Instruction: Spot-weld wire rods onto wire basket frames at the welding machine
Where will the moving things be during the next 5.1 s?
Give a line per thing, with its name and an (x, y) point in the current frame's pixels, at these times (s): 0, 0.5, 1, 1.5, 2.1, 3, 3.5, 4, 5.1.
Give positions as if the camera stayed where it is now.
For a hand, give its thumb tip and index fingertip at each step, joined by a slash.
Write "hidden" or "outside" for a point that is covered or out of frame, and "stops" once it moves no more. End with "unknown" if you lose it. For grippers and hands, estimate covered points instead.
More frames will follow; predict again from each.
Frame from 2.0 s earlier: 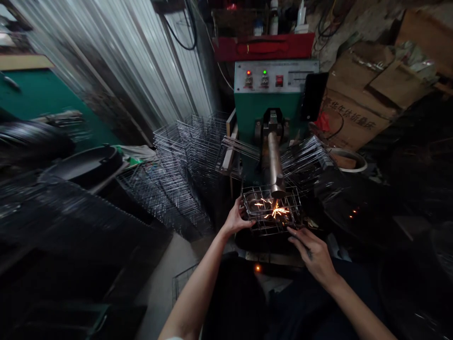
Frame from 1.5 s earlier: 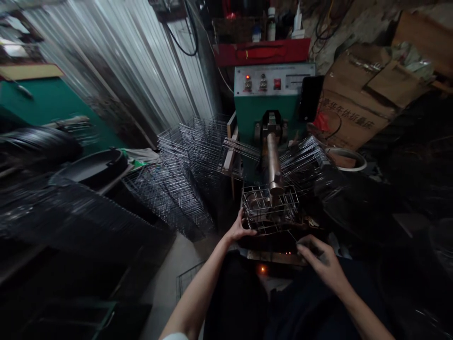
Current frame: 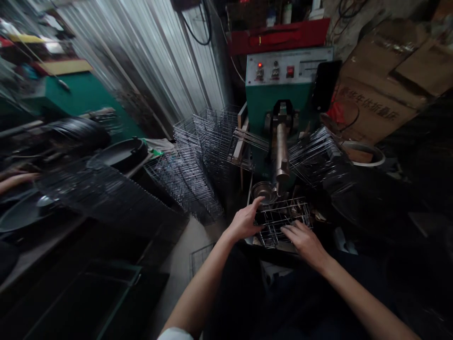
welded wire basket: (283, 223) (284, 223) (288, 222) (284, 213) (280, 208) (274, 196) (276, 196) (276, 198) (283, 227)
left hand: (262, 228)/(264, 198) (264, 217)/(268, 192) (266, 225)/(271, 192) (264, 213)/(264, 185) (263, 203)/(263, 178) (260, 190)/(261, 166) (258, 195)/(248, 163) (262, 216)/(251, 192) (278, 236)/(271, 205)
right hand: (292, 234)/(280, 229) (299, 236)/(283, 229) (294, 235)/(281, 229) (294, 223)/(281, 217) (288, 210)/(281, 209) (286, 195)/(285, 197) (295, 199)/(297, 189) (339, 269)/(340, 265) (284, 233)/(280, 229)

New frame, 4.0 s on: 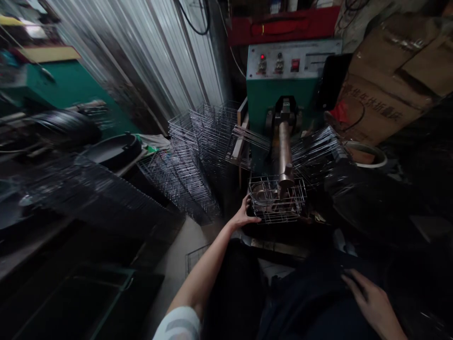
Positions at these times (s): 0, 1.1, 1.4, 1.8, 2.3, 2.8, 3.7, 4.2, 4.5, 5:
welded wire basket: (277, 199) (285, 233) (290, 230) (289, 225) (286, 219) (281, 210) (277, 202) (276, 203) (275, 200) (274, 199)
left hand: (261, 219)/(250, 193) (280, 242)/(272, 209) (279, 239)/(271, 206) (280, 234)/(271, 203) (280, 227)/(270, 194) (279, 213)/(269, 184) (274, 200)/(265, 173) (273, 201)/(264, 173) (274, 200)/(265, 171) (259, 220)/(247, 193)
right hand: (344, 276)/(343, 271) (286, 239)/(281, 235) (295, 240)/(285, 233) (297, 233)/(284, 227) (295, 225)/(282, 218) (288, 209)/(289, 209) (288, 197)/(286, 198) (290, 197)/(287, 197) (289, 196)/(286, 197) (312, 212)/(316, 204)

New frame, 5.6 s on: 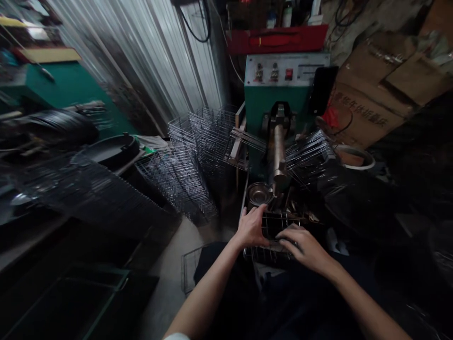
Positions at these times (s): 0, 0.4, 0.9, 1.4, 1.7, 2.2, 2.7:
welded wire basket: (276, 237) (279, 224) (282, 217) (280, 211) (278, 205) (275, 198) (274, 189)
left hand: (271, 244)/(268, 204) (272, 233)/(268, 196) (274, 227)/(269, 191) (276, 215)/(268, 182) (273, 208)/(267, 176) (270, 199)/(266, 168) (257, 172)/(258, 172)
right hand: (282, 241)/(276, 241) (287, 232)/(276, 224) (286, 224)/(277, 217) (283, 211)/(283, 207) (282, 202)/(286, 200) (284, 192)/(286, 192) (284, 173)/(286, 174)

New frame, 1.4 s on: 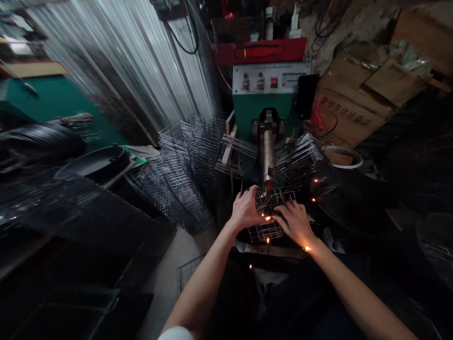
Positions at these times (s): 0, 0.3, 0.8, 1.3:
welded wire basket: (273, 216) (271, 211) (268, 203) (267, 195)
left hand: (269, 221)/(259, 188) (266, 213)/(258, 182) (262, 204)/(257, 174) (249, 179)/(251, 178)
right hand: (276, 216)/(275, 212) (274, 207)/(279, 204) (275, 196)/(278, 197) (275, 177)/(278, 178)

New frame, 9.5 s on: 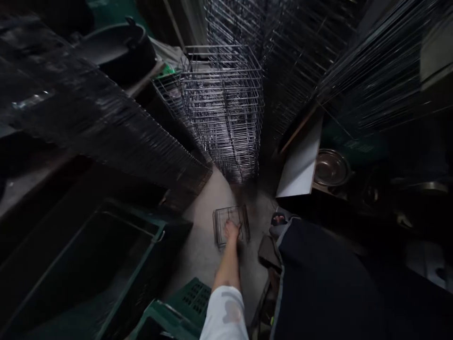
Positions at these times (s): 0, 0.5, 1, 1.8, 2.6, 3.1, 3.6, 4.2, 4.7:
open wire grid basket frame: hidden hidden hidden (345, 272) (345, 272) (370, 312) outside outside outside

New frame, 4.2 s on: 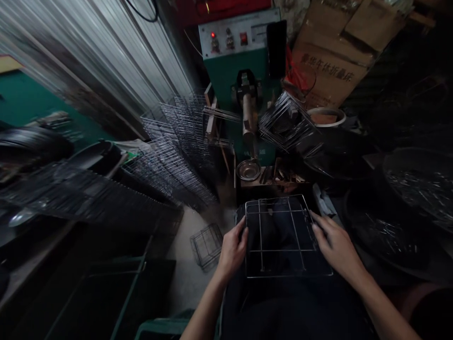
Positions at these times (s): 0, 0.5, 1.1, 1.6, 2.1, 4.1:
rectangular wire loop: (285, 236) (281, 237) (279, 234) (278, 235) (214, 220) hidden
left hand: (248, 228)/(248, 215) (246, 234)/(248, 216) (246, 233)/(246, 217) (255, 275)/(246, 218) (132, 230)/(149, 201) unknown
right hand: (316, 226)/(307, 212) (312, 231)/(306, 218) (307, 226)/(302, 215) (315, 264)/(306, 218) (294, 224)/(291, 180) (336, 172)/(337, 171)

